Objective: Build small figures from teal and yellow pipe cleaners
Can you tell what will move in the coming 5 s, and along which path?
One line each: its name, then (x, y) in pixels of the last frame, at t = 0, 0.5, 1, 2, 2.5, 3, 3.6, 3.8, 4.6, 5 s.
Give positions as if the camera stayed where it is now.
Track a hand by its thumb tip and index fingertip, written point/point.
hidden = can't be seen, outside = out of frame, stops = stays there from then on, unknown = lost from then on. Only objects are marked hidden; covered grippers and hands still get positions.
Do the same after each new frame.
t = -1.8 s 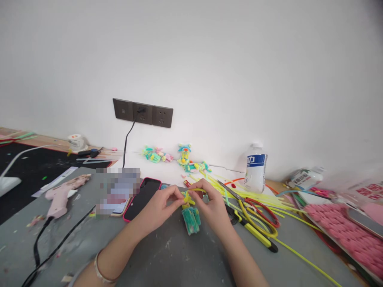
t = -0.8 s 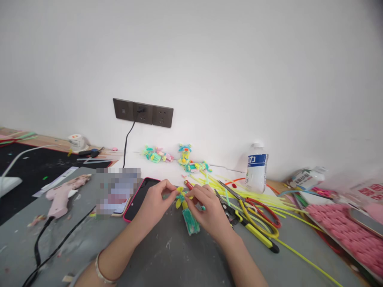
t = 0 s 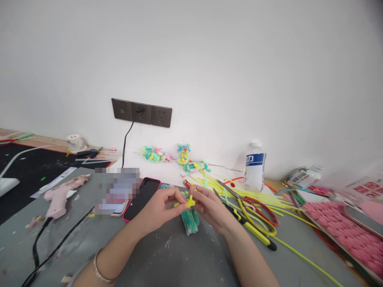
small folded yellow pipe cleaner: (190, 203) (182, 188) (181, 191) (192, 208) (190, 202) (187, 195) (186, 197) (186, 199) (183, 196) (183, 196)
left hand: (188, 205)/(181, 208) (180, 189)/(174, 193) (179, 191)/(174, 196) (190, 211)/(183, 216) (188, 204)/(181, 206) (185, 195)/(181, 198) (182, 198)/(182, 202) (184, 200)/(182, 204) (183, 196)/(178, 201) (183, 196)/(179, 200)
right hand: (190, 189)/(194, 198) (189, 191)/(191, 196) (191, 193)/(189, 202) (189, 192)/(196, 203) (191, 189)/(191, 195) (188, 195)/(186, 191) (187, 197)/(186, 196) (187, 199)/(186, 196) (189, 196)/(182, 193) (188, 198)/(183, 195)

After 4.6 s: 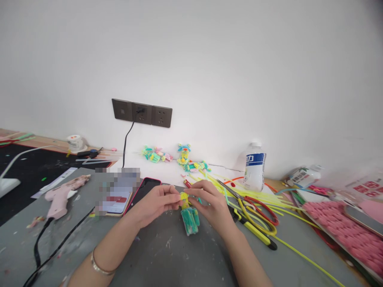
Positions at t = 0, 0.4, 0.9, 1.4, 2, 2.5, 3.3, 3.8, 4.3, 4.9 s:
small folded yellow pipe cleaner: (184, 196) (183, 196) (185, 196) (186, 196) (185, 194) (185, 195) (185, 197) (186, 200) (187, 207) (188, 216)
left hand: (183, 196)/(178, 201) (183, 196)/(179, 200) (182, 199)/(180, 203) (183, 199)/(181, 202) (182, 196)/(183, 197) (183, 198)/(183, 194) (183, 200)/(182, 199) (185, 202)/(184, 201) (188, 211)/(186, 206) (188, 222)/(187, 219)
right hand: (189, 196)/(182, 193) (188, 198)/(183, 195) (188, 197)/(189, 200) (188, 198)/(190, 199) (186, 194)/(187, 197) (186, 193)/(189, 197) (187, 197)/(187, 197) (187, 197)/(189, 202) (189, 205)/(192, 207) (190, 220)/(191, 217)

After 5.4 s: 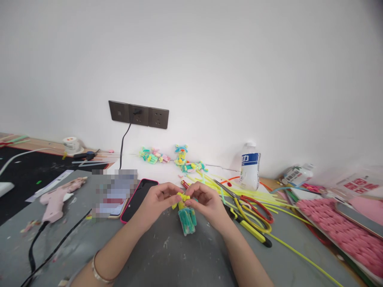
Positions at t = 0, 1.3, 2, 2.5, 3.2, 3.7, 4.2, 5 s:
small folded yellow pipe cleaner: (184, 197) (176, 208) (177, 219) (175, 216) (173, 225) (172, 228) stops
yellow pipe cleaner length: hidden hidden hidden (205, 181) (208, 187) (188, 191) (186, 192) (189, 188)
left hand: (183, 196)/(182, 194) (175, 210)/(175, 211) (178, 220)/(176, 219) (182, 211)/(175, 219) (177, 229)/(176, 230) (177, 205)/(176, 205) (184, 193)/(184, 192) (176, 187)/(176, 188)
right hand: (185, 200)/(188, 198) (215, 180)/(212, 181) (197, 186)/(192, 187) (197, 181)/(194, 183) (200, 181)/(194, 180) (191, 190)/(186, 191) (189, 193)/(184, 194) (227, 175)/(223, 174)

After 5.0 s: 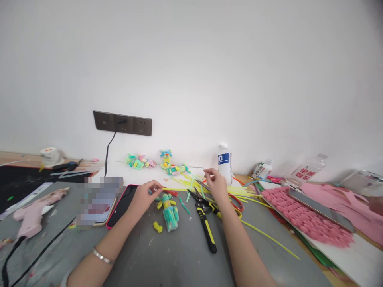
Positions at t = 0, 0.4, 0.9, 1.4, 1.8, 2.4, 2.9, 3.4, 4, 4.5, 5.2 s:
black and yellow pliers: (203, 216) (203, 216) (203, 216) (203, 216) (204, 212) (218, 216) (205, 211) (191, 208) stops
right hand: (206, 175)/(203, 174) (201, 188)/(200, 190) (198, 178)/(197, 180) (203, 174)/(202, 178) (205, 227)/(210, 231) (236, 249)/(230, 257) (207, 225)/(204, 226) (195, 209)/(198, 226) (191, 210)/(196, 226) (190, 209)/(194, 224) (188, 212)/(195, 223)

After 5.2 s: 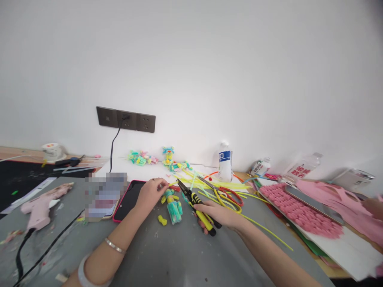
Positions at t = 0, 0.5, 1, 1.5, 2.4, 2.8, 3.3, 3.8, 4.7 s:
yellow pipe cleaner length: (172, 184) (172, 181) (170, 176) (172, 181) (177, 188) (177, 189) (176, 187) (176, 181) (178, 183)
black and yellow pliers: (196, 201) (198, 198) (214, 206) (206, 195) (212, 192) stops
left hand: (166, 186)/(168, 188) (163, 182)/(163, 185) (165, 180)/(163, 182) (169, 182)/(167, 184) (180, 195)/(176, 201) (179, 195)/(172, 202) (178, 196)/(172, 201) (171, 183)/(167, 192) (171, 182)/(171, 192)
right hand: (191, 205)/(198, 216) (198, 202)/(197, 215) (216, 220)/(221, 208) (204, 198)/(206, 189) (177, 179)/(175, 190) (178, 179)/(176, 190) (176, 181)/(174, 185) (178, 178)/(178, 183) (183, 175)/(181, 184)

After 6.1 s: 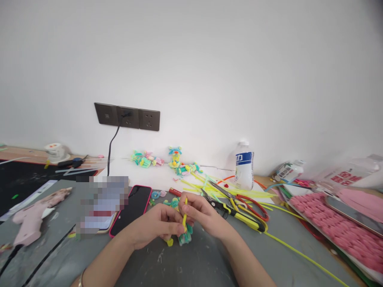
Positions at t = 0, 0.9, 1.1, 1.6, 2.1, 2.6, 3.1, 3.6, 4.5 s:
yellow pipe cleaner length: (185, 215) (178, 198) (175, 197) (183, 194) (185, 204) (184, 213) (184, 208) (181, 201) (183, 198)
left hand: (189, 230)/(179, 233) (177, 198)/(172, 207) (174, 193)/(172, 203) (177, 196)/(174, 203) (188, 215)/(181, 219) (190, 227)/(180, 230) (189, 219)/(179, 225) (182, 201)/(177, 209) (178, 199)/(180, 210)
right hand: (183, 206)/(186, 214) (184, 195)/(190, 204) (179, 198)/(186, 207) (186, 190)/(188, 196) (183, 200)/(186, 203) (180, 212)/(182, 212) (183, 206)/(186, 207) (185, 199)/(187, 202) (188, 195)/(185, 200)

